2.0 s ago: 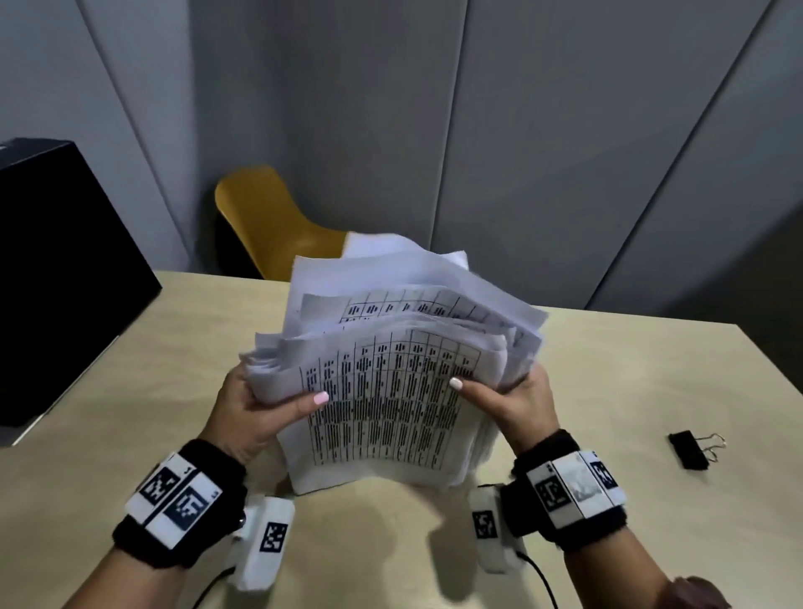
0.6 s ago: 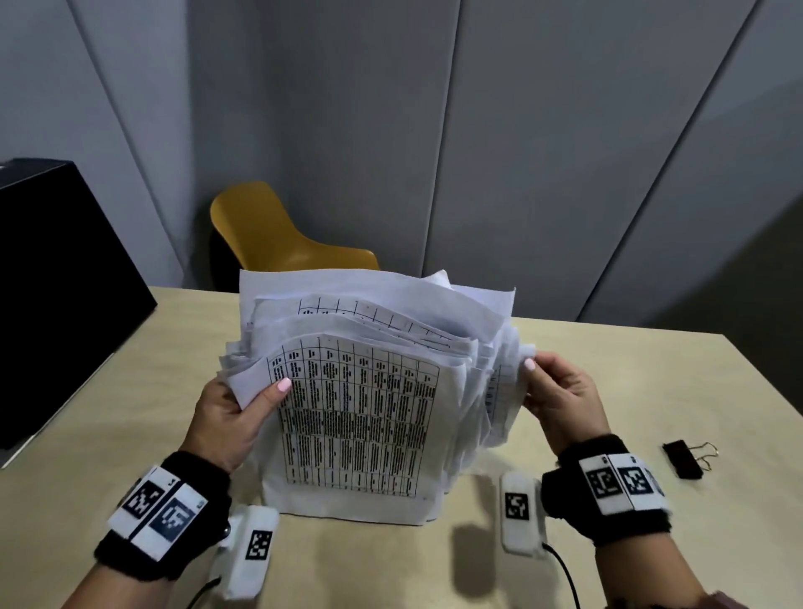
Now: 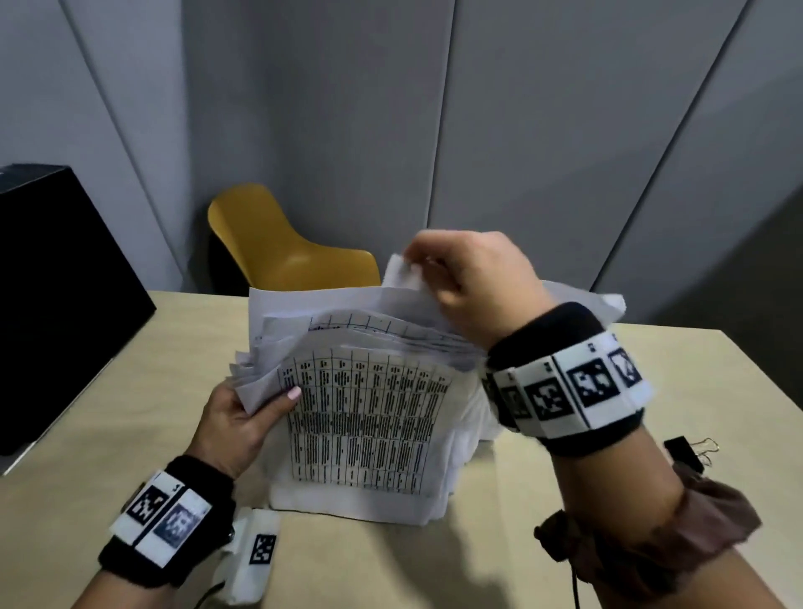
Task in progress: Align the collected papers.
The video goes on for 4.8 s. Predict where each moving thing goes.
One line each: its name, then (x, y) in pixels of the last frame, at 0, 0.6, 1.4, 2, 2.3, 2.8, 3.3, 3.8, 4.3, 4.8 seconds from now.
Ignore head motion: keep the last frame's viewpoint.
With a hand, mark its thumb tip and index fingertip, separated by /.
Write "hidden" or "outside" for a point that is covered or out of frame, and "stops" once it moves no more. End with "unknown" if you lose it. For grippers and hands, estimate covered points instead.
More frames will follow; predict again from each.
stack of printed white papers: (368, 402) (355, 400) (360, 409) (351, 412) (347, 422) (351, 406) (373, 393) (387, 399) (387, 406) (395, 401)
left hand: (296, 402)/(301, 377) (288, 380)/(292, 366) (281, 403)/(293, 369) (292, 414)/(288, 385) (294, 408)/(297, 392) (270, 393)/(289, 382) (294, 383)/(305, 364) (309, 428)/(301, 376) (318, 392)/(319, 388) (332, 402)/(333, 405)
right hand: (421, 259)/(398, 261) (413, 291)/(460, 194) (525, 360)/(526, 365) (414, 296)/(413, 278) (460, 271)/(413, 284) (419, 293)/(444, 201) (449, 413)/(450, 400) (459, 424)/(461, 402) (455, 396)/(458, 401) (461, 417)/(456, 411)

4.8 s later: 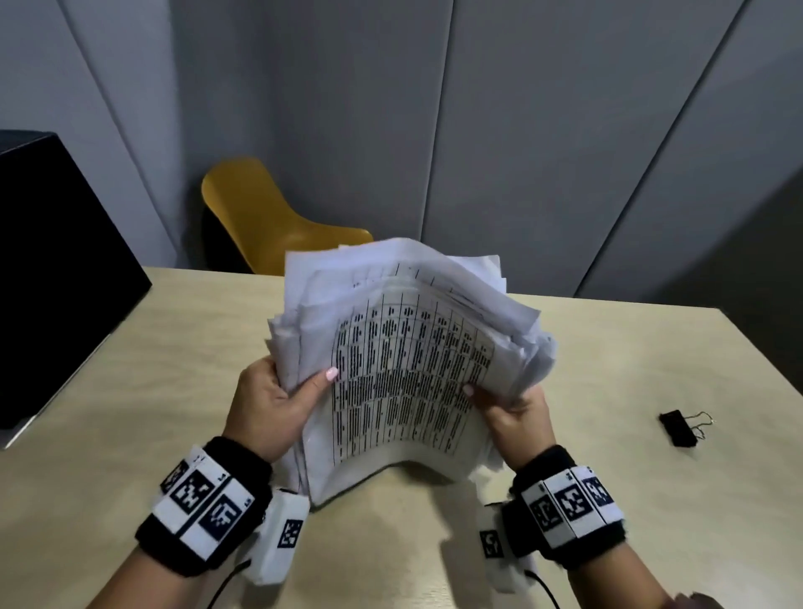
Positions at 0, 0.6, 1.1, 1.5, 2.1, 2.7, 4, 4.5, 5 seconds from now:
stack of printed white papers: (399, 374) (398, 384) (400, 392) (398, 402) (393, 380) (401, 389) (391, 389) stops
left hand: (335, 375)/(338, 377) (324, 366)/(329, 350) (315, 388)/(330, 349) (337, 397)/(343, 353) (317, 362)/(330, 357) (346, 398)/(302, 315) (316, 370)/(296, 331) (335, 369)/(301, 295) (311, 359)/(317, 315)
right hand: (464, 390)/(459, 384) (517, 392)/(522, 396) (571, 341)/(542, 320) (432, 305)/(402, 315) (458, 375)/(464, 353) (456, 388)/(494, 334) (445, 366)/(486, 292) (441, 365)/(493, 276) (427, 367)/(464, 271)

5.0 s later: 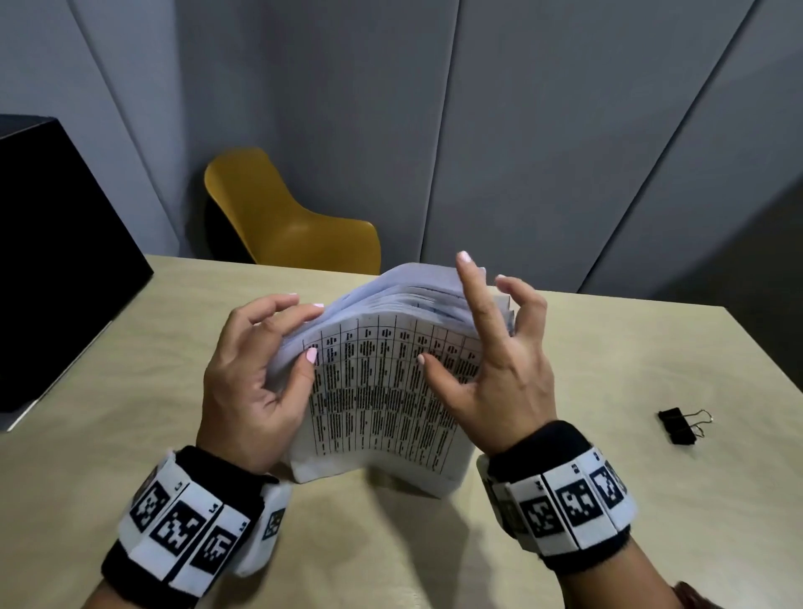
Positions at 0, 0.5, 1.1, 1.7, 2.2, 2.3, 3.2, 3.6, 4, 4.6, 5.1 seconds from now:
left hand: (305, 348)/(311, 303) (290, 348)/(280, 309) (339, 365)/(326, 341) (353, 358)/(323, 315) (328, 346)/(282, 280) (318, 344)/(262, 277) (328, 353)/(258, 279) (332, 352)/(276, 292) (307, 343)/(317, 306) (351, 356)/(336, 337) (347, 355)/(306, 327)
right hand: (421, 357)/(460, 261) (443, 346)/(477, 282) (425, 377)/(444, 342) (435, 375)/(460, 338) (454, 340)/(474, 287) (469, 339)/(484, 302) (458, 373)/(499, 300) (452, 363)/(498, 307) (469, 349)/(474, 309) (443, 379)/(448, 350) (438, 379)/(465, 350)

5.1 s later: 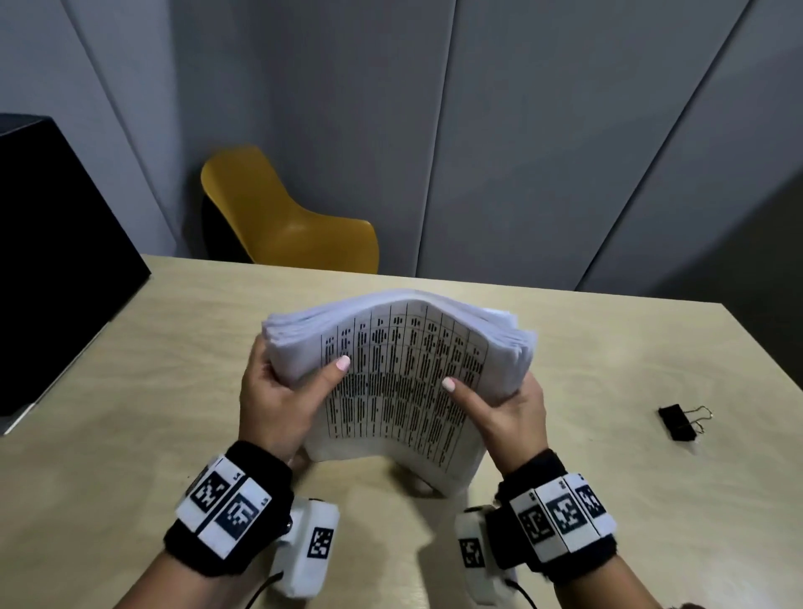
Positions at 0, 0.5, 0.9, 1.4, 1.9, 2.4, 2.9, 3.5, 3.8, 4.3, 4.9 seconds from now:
stack of printed white papers: (397, 383) (396, 392) (396, 398) (400, 387) (394, 380) (397, 388) (369, 370) (397, 413) (394, 394) (395, 399) (396, 391)
left hand: (351, 356)/(308, 327) (282, 305)/(274, 300) (293, 312)/(269, 291) (304, 307)/(286, 291) (343, 360)/(341, 346) (339, 405)/(336, 392) (334, 417)/(336, 407) (324, 409)/(331, 397) (321, 406)/(314, 377) (270, 352)/(280, 349) (274, 335)/(277, 336)
right hand: (442, 378)/(468, 349) (509, 311)/(501, 340) (501, 309)/(503, 309) (475, 332)/(488, 289) (443, 360)/(442, 361) (441, 405)/(450, 406) (451, 437)/(443, 415) (473, 422)/(470, 418) (469, 418)/(495, 382) (520, 369)/(523, 347) (522, 346)/(522, 344)

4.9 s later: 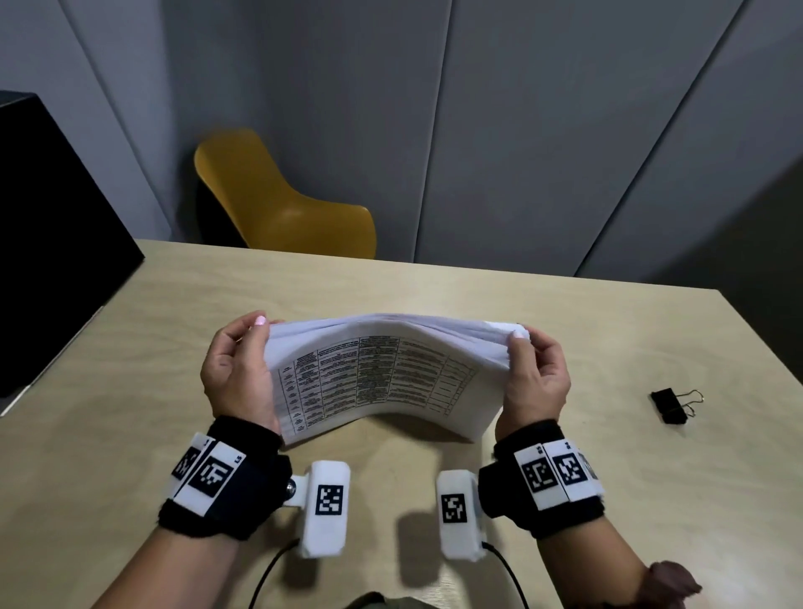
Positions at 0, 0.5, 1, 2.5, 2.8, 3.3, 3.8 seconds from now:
left hand: (267, 316)/(270, 316) (283, 315)/(273, 330) (274, 306)/(278, 322) (320, 390)/(313, 367) (321, 395)/(316, 373) (320, 396)/(317, 386) (318, 392)/(305, 372)
right hand: (515, 327)/(515, 325) (501, 323)/(504, 344) (509, 322)/(506, 344) (455, 404)/(461, 387) (460, 404)/(461, 395) (455, 414)/(462, 404) (456, 395)/(501, 375)

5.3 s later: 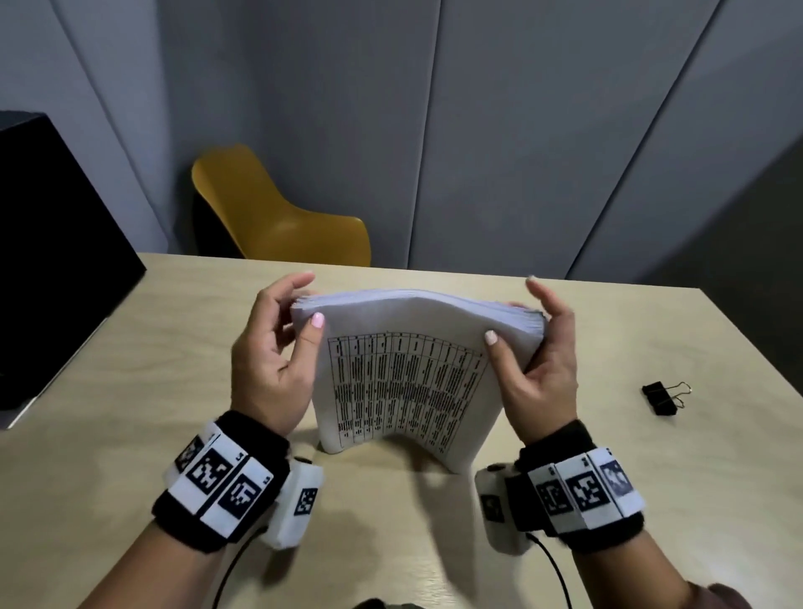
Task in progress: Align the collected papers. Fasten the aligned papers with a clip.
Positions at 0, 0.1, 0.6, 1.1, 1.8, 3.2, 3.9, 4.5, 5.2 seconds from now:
stack of printed white papers: (404, 374) (403, 371) (398, 358) (397, 356) (402, 366) (407, 380) (410, 452) (411, 478) (412, 482)
black binder clip: (662, 398) (662, 398) (662, 398) (662, 398) (662, 398) (662, 398) (662, 398) (662, 398) (531, 399)
left hand: (320, 314)/(313, 274) (316, 306)/(314, 268) (299, 303)/(333, 259) (336, 317)/(300, 242) (356, 353)/(356, 332) (352, 365)/(357, 328) (369, 393)/(370, 382) (369, 422)/(365, 417) (365, 425)/(364, 419)
right hand: (492, 333)/(526, 286) (498, 311)/(509, 275) (514, 316)/(476, 275) (483, 319)/(532, 250) (462, 353)/(474, 318) (468, 370)/(469, 342) (459, 405)/(462, 392) (601, 380)/(615, 366) (538, 388)/(537, 397)

